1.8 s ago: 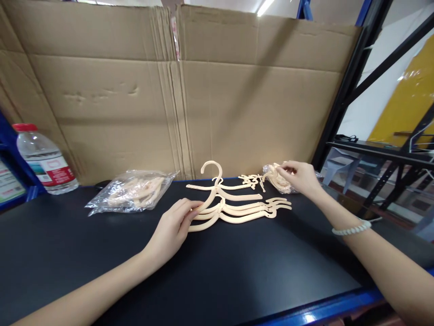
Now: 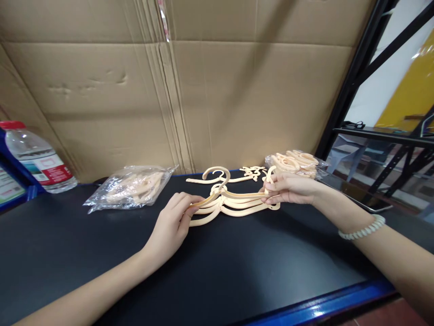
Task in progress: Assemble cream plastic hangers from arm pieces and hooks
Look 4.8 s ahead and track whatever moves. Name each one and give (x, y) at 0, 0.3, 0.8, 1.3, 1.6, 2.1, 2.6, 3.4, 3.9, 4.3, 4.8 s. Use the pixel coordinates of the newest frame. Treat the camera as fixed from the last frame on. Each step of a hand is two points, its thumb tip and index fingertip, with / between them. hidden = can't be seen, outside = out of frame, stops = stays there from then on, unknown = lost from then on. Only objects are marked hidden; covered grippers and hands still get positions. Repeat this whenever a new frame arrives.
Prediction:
cream plastic hanger: (222, 192) (222, 192) (218, 186) (207, 174) (214, 189) (221, 198) (221, 198) (221, 193) stops
cream hanger arm extension: (270, 178) (269, 178) (270, 172) (272, 166) (275, 180) (277, 193) hidden hidden (271, 189) stops
left hand: (195, 206)/(203, 204) (194, 205)/(203, 204) (196, 204)/(203, 203) (188, 196)/(192, 195) (183, 205)/(184, 206) (186, 232)/(188, 236) (199, 230)/(208, 210) (199, 217)/(206, 203) (197, 218)/(202, 203) (183, 219)/(186, 217) (183, 217)/(184, 219)
right hand: (261, 189)/(268, 187) (263, 190)/(270, 189) (257, 187)/(266, 184) (268, 163)/(265, 166) (278, 180)/(272, 176) (278, 197)/(277, 196) (251, 229)/(240, 202) (249, 211)/(240, 195) (265, 185)/(262, 182) (281, 202)/(283, 199) (282, 199)/(285, 198)

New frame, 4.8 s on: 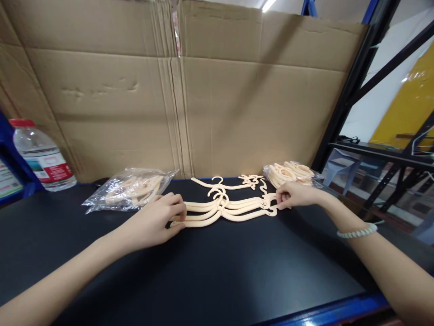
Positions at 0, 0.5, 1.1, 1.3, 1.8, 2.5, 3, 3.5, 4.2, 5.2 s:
cream plastic hanger: (219, 186) (219, 186) (219, 186) (219, 186) (217, 186) (217, 161) (215, 195) (208, 198) (213, 200) (215, 206)
cream hanger arm extension: hidden hidden hidden hidden hidden hidden (245, 180) (256, 169) (260, 175) (263, 189)
left hand: (182, 222)/(182, 224) (180, 221)/(182, 222) (186, 225)/(187, 228) (188, 221)/(187, 224) (195, 196)/(202, 192) (204, 171)/(203, 171) (202, 216)/(204, 211) (201, 216)/(202, 212) (201, 216)/(202, 212) (202, 218)/(203, 216)
right hand: (279, 209)/(282, 207) (276, 203)/(278, 200) (275, 202)/(280, 201) (272, 196)/(277, 198) (252, 184)/(248, 185) (239, 171)/(237, 169) (244, 184)/(241, 183) (260, 162)/(255, 162) (265, 192)/(264, 188) (260, 202)/(265, 204)

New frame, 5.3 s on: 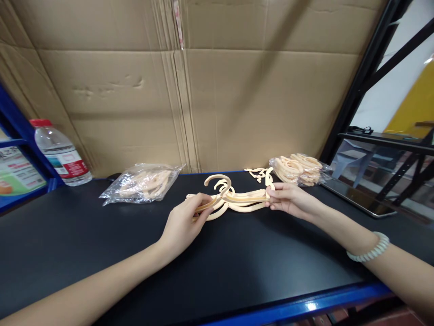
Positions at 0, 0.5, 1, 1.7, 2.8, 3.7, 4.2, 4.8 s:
cream plastic hanger: (222, 197) (220, 194) (215, 187) (228, 211) (228, 201) (229, 193) stops
cream hanger arm extension: (269, 179) (273, 175) (276, 171) (286, 208) (288, 200) (285, 194) stops
stack of cream plastic hangers: (227, 204) (227, 204) (227, 204) (227, 204) (228, 194) (229, 185) stops
left hand: (210, 208)/(210, 206) (210, 207)/(211, 205) (208, 204)/(208, 200) (209, 227)/(211, 229) (218, 210)/(215, 193) (247, 229)/(257, 236) (280, 284)/(252, 277) (252, 218)/(236, 237)
right hand: (266, 192)/(271, 196) (266, 192)/(270, 194) (270, 186)/(265, 181) (285, 204)/(287, 202) (250, 211)/(249, 190) (238, 306)/(233, 293) unknown

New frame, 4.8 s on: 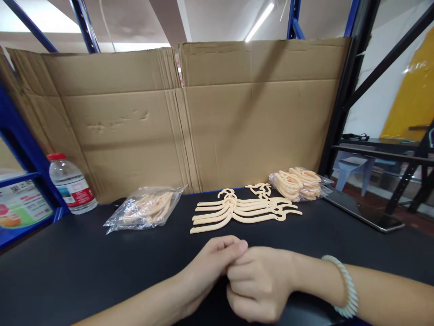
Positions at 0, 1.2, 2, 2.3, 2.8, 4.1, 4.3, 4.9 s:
cream plastic hanger: (231, 214) (231, 214) (231, 214) (232, 217) (232, 211) (254, 207) (254, 208) (251, 218)
cream hanger arm extension: hidden (262, 193) (216, 242) (201, 229) (195, 229) (181, 226) (181, 226) (181, 231)
left hand: (253, 245)/(239, 266) (232, 250)/(236, 264) (230, 247)/(232, 243) (214, 227)/(215, 233) (219, 233)/(208, 232) (199, 230)/(195, 234) (200, 229)/(196, 233) (200, 239)/(191, 241)
right hand: (233, 318)/(243, 305) (268, 194)/(266, 193) (227, 247)/(230, 245) (240, 224)/(238, 211) (240, 216)/(240, 210) (256, 216)/(254, 216) (256, 215)/(254, 216) (257, 219)/(252, 223)

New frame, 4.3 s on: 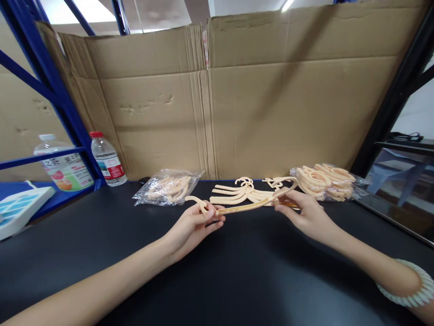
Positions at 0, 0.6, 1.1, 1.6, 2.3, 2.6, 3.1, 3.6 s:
cream plastic hanger: (275, 197) (272, 206) (270, 206) (265, 194) (257, 217) stops
cream hanger arm extension: hidden hidden (324, 206) (338, 223) (340, 232) (340, 227) hidden hidden
cream hanger arm extension: (201, 204) (200, 209) (195, 208) (192, 210) (198, 226) (198, 224) stops
left hand: (219, 209)/(214, 212) (217, 219)/(209, 219) (217, 219)/(207, 217) (217, 211)/(210, 213) (242, 278)/(254, 252) (242, 274)/(251, 247) (238, 264)/(249, 244) (241, 274)/(260, 262)
right hand: (276, 204)/(274, 205) (278, 208)/(273, 211) (276, 210)/(270, 209) (276, 204)/(271, 196) (269, 224)/(264, 226) (275, 229)/(268, 228) (279, 222)/(276, 224) (283, 205)/(280, 208)

